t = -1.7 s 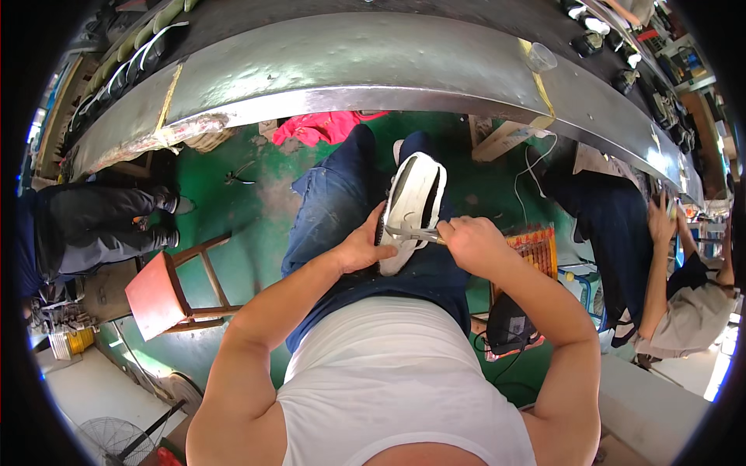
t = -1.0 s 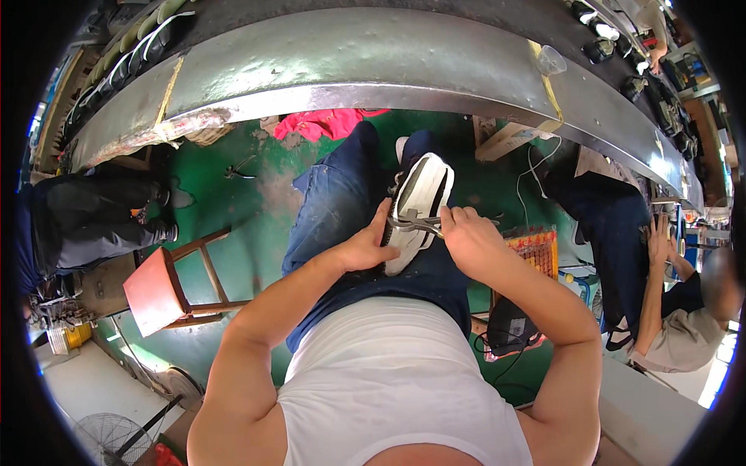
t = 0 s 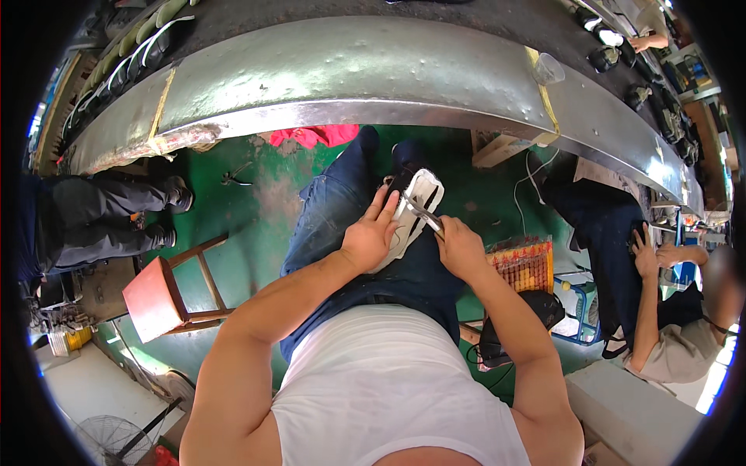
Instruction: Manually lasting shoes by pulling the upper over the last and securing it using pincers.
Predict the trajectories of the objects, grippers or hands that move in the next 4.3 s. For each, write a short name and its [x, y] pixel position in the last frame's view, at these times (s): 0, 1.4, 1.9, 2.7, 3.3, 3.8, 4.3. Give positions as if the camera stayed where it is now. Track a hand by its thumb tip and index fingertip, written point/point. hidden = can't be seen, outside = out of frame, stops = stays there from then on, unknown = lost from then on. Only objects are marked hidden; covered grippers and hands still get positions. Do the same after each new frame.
metal lasting pincers: [424, 214] [459, 219] [436, 229] [403, 232] [410, 249] [424, 201] [430, 248]
black and olive shoe on a last: [404, 219] [392, 199] [384, 230] [387, 227] [390, 234] [396, 237] [389, 235]
left hand: [391, 222]/[390, 190] [366, 210]/[352, 151] [386, 216]/[387, 204] [383, 195]/[388, 190] [398, 202]/[390, 197] [411, 209]/[393, 198] [409, 210]/[393, 203]
right hand: [440, 234]/[443, 222] [466, 229]/[449, 234] [439, 256]/[441, 251] [403, 252]/[410, 254] [406, 252]/[400, 262] [430, 218]/[440, 223] [442, 268]/[445, 266]

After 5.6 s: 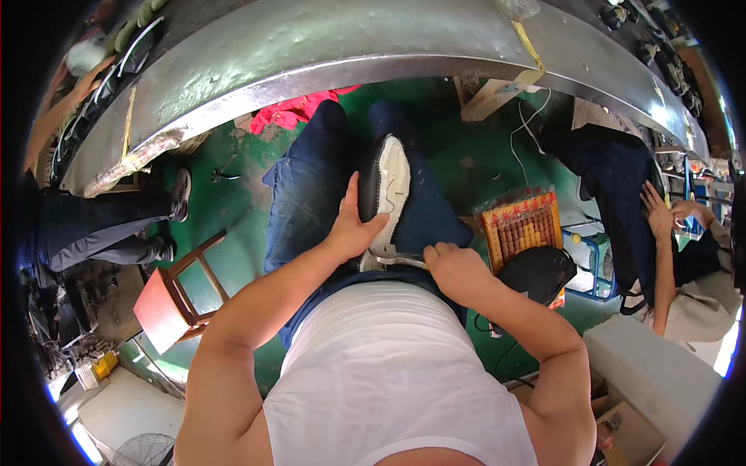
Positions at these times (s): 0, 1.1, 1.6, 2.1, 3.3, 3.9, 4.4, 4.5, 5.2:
metal lasting pincers: [407, 261] [477, 61] outside outside [440, 193] [405, 192] [367, 179] [363, 178] [369, 133]
black and olive shoe on a last: [384, 200] outside outside stops
black and olive shoe on a last: hidden hidden outside outside [391, 208] [358, 194] [340, 201] [337, 201] [348, 214]
black and olive shoe on a last: hidden outside outside outside [205, 60] stops
left hand: [386, 216]/[353, 174] [306, 15]/outside outside outside [384, 235]/[361, 181] [356, 164]/[349, 121] [326, 161]/[317, 138] [320, 164]/[313, 142] [333, 217]/[321, 163]
right hand: [436, 270]/[437, 261] [484, 88]/[497, 73] outside outside [446, 226]/[433, 223] [417, 233]/[408, 222] [379, 203]/[385, 198] [377, 200]/[383, 193] [357, 173]/[354, 157]

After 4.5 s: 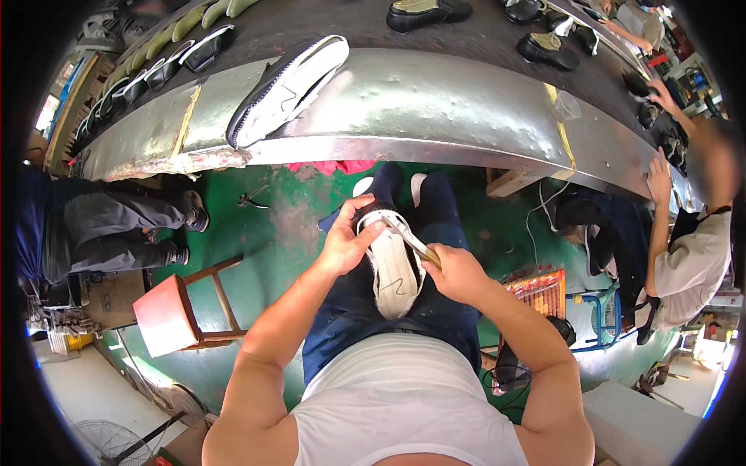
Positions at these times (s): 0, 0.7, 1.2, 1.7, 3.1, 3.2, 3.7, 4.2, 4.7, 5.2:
metal lasting pincers: [415, 242] [435, 207] [386, 188] [447, 245] [425, 294] [425, 298] [447, 256] [452, 230] [434, 278] [471, 267]
black and olive shoe on a last: [393, 260] [403, 274] [391, 267] [410, 264] [423, 256] [425, 256] [432, 259] [429, 256] [425, 259] [425, 248]
left hand: [380, 223]/[375, 201] [395, 275]/[393, 226] [383, 256]/[359, 222] [392, 254]/[407, 234] [386, 253]/[394, 250] [390, 257]/[394, 251] [412, 270]/[412, 240] [418, 273]/[428, 244] [407, 285]/[389, 249] [390, 271]/[384, 224]
right hand: [426, 265]/[429, 258] [421, 240]/[417, 225] [384, 209]/[389, 217] [429, 276]/[434, 259] [444, 309]/[446, 303] [449, 316]/[452, 308] [471, 279]/[470, 256] [456, 255]/[463, 253] [443, 293]/[453, 292] [473, 284]/[464, 292]

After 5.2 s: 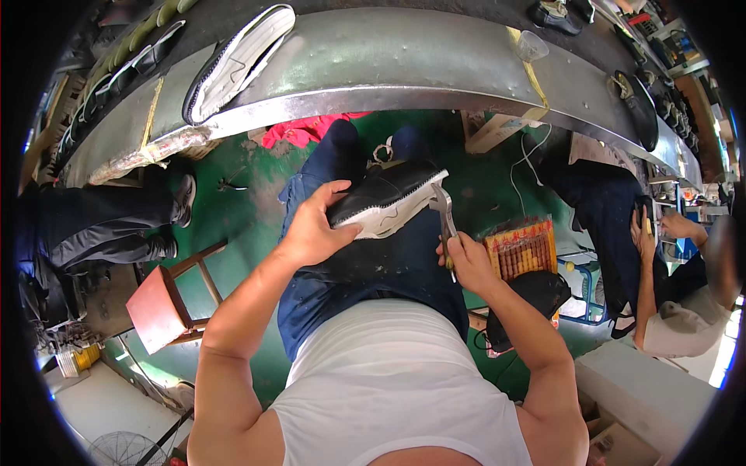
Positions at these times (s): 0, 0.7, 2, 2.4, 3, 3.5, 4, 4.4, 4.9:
metal lasting pincers: [446, 221] [442, 210] [401, 176] [410, 176] [386, 250] [365, 219] [363, 231] [357, 253] [372, 263]
black and olive shoe on a last: [388, 200] [366, 200] [380, 205] [387, 195] [357, 209] [353, 214] [354, 220] [360, 227] [367, 227]
left hand: [356, 230]/[345, 182] [334, 215]/[324, 203] [393, 245]/[364, 222] [395, 243]/[361, 213] [332, 243]/[325, 206] [324, 200]/[327, 190] [328, 194]/[329, 201] [330, 231]/[328, 214] [342, 238]/[340, 217]
right hand: [449, 239]/[442, 249] [420, 230]/[422, 223] [379, 170]/[380, 190] [399, 158]/[398, 178] [408, 268]/[400, 242] [375, 244]/[384, 247] [370, 247]/[377, 241] [388, 269]/[386, 260] [400, 281]/[399, 269]

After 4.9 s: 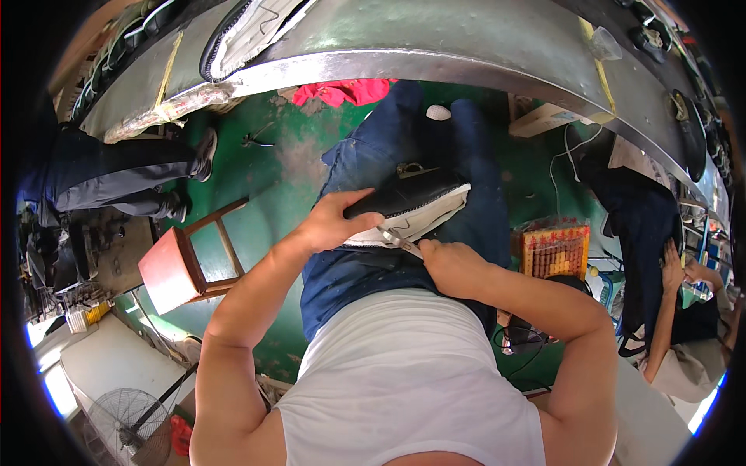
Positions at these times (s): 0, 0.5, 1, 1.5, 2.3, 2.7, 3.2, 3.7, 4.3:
metal lasting pincers: [404, 245] [425, 228] [398, 230] [419, 232] [458, 215] [518, 212] [463, 229] [447, 216] [455, 205]
black and olive shoe on a last: [406, 207] [408, 209] [407, 209] [409, 211] [401, 204] [400, 192] [424, 205] [428, 208] [433, 204]
left hand: [378, 218]/[377, 192] [376, 222]/[372, 197] [366, 231]/[375, 194] [369, 263]/[371, 215] [364, 255]/[360, 207] [387, 196]/[368, 139] [402, 207]/[401, 202] [403, 190]/[416, 183] [429, 203]/[421, 160]
right hand: [432, 268]/[433, 255] [431, 260]/[435, 247] [401, 249]/[413, 237] [430, 263]/[436, 256] [459, 231]/[454, 239] [505, 235]/[505, 209] [472, 261]/[471, 245] [465, 246]/[472, 239] [448, 230]/[449, 233]

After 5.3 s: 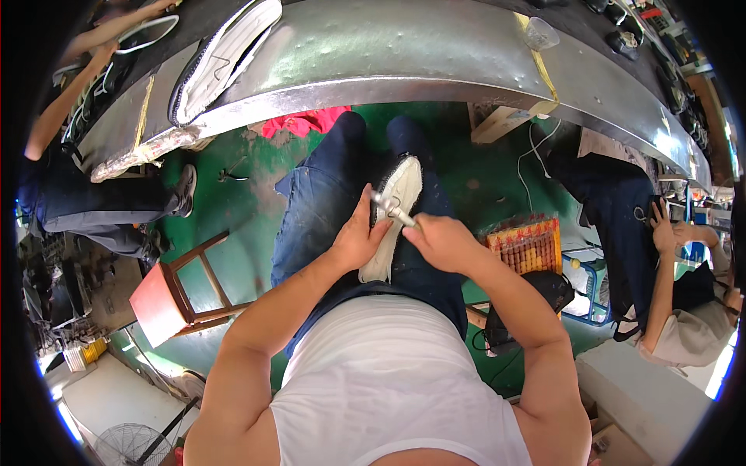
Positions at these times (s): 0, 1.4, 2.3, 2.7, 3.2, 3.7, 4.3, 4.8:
metal lasting pincers: [397, 213] [409, 275] [430, 229] [433, 226] [434, 227] [399, 227] [393, 202] [397, 207]
black and olive shoe on a last: [390, 219] [395, 222] outside outside stops
black and olive shoe on a last: [226, 61] [226, 61] [226, 61] [226, 61] [238, 74] [359, 223] [361, 219] [369, 215]
left hand: [385, 222]/[362, 186] [378, 258]/[367, 221] outside outside [266, 12]/outside [355, 204]/[334, 153] [347, 183]/[353, 156] [367, 171]/[367, 152]
right hand: [406, 231]/[421, 230] [423, 287]/[439, 287] [433, 236]/[425, 250] [436, 231]/[427, 245] [428, 245]/[424, 244] [409, 265]/[399, 249] [395, 233]/[396, 230] [404, 234]/[407, 226]

